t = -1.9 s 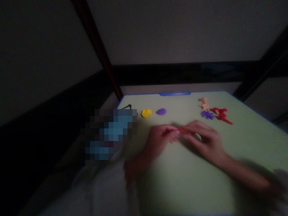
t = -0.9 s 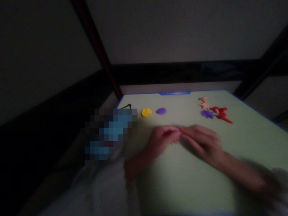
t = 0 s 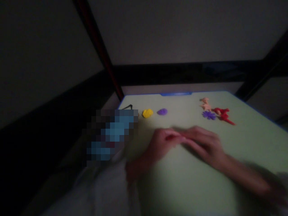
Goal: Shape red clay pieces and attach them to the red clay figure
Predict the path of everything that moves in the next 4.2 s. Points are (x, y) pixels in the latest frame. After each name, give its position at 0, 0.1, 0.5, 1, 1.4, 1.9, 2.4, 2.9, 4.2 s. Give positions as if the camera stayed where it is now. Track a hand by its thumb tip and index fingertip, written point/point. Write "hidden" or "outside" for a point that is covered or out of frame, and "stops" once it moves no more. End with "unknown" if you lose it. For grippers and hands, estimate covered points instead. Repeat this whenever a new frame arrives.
thin red clay strip: (183, 136) (184, 135) (184, 132) (187, 133) (186, 134) (186, 134) (186, 135) (183, 129) hidden
left hand: (185, 139)/(184, 142) (184, 137)/(184, 138) (176, 128)/(179, 135) (179, 133)/(180, 134) (182, 135)/(184, 134) (182, 136)/(182, 133) (180, 133)/(180, 132) (168, 125)/(168, 125) (163, 126)/(166, 124)
right hand: (185, 142)/(180, 139) (187, 140)/(182, 137) (186, 137)/(181, 133) (183, 137)/(181, 136) (184, 138)/(184, 135) (185, 138)/(184, 135) (184, 138)/(182, 135) (183, 136)/(181, 119) (173, 132)/(174, 117)

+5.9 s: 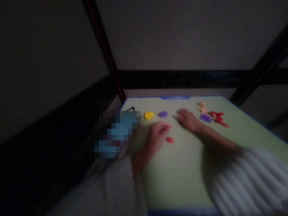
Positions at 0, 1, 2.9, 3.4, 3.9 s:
small red clay ball: (170, 140) (170, 140) hidden (174, 134) (172, 130)

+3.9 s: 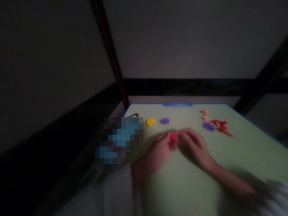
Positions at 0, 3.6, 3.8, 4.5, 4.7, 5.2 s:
small red clay ball: (173, 138) (173, 155) (174, 156) (168, 152) (168, 151) (170, 152)
left hand: (171, 132)/(179, 137) (176, 140)/(181, 134) (172, 139)/(180, 137) (168, 130)/(186, 133) (168, 130)/(188, 135) (171, 135)/(194, 147)
right hand: (183, 135)/(178, 135) (166, 173)/(163, 135) (171, 165)/(168, 134) (171, 170)/(181, 171) (169, 173)/(183, 172) (168, 166)/(176, 177)

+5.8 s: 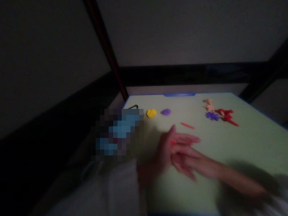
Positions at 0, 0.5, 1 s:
left hand: (175, 127)/(195, 142) (176, 127)/(191, 143) (183, 134)/(196, 150)
right hand: (173, 162)/(176, 165) (169, 161)/(175, 165) (177, 172)/(175, 174)

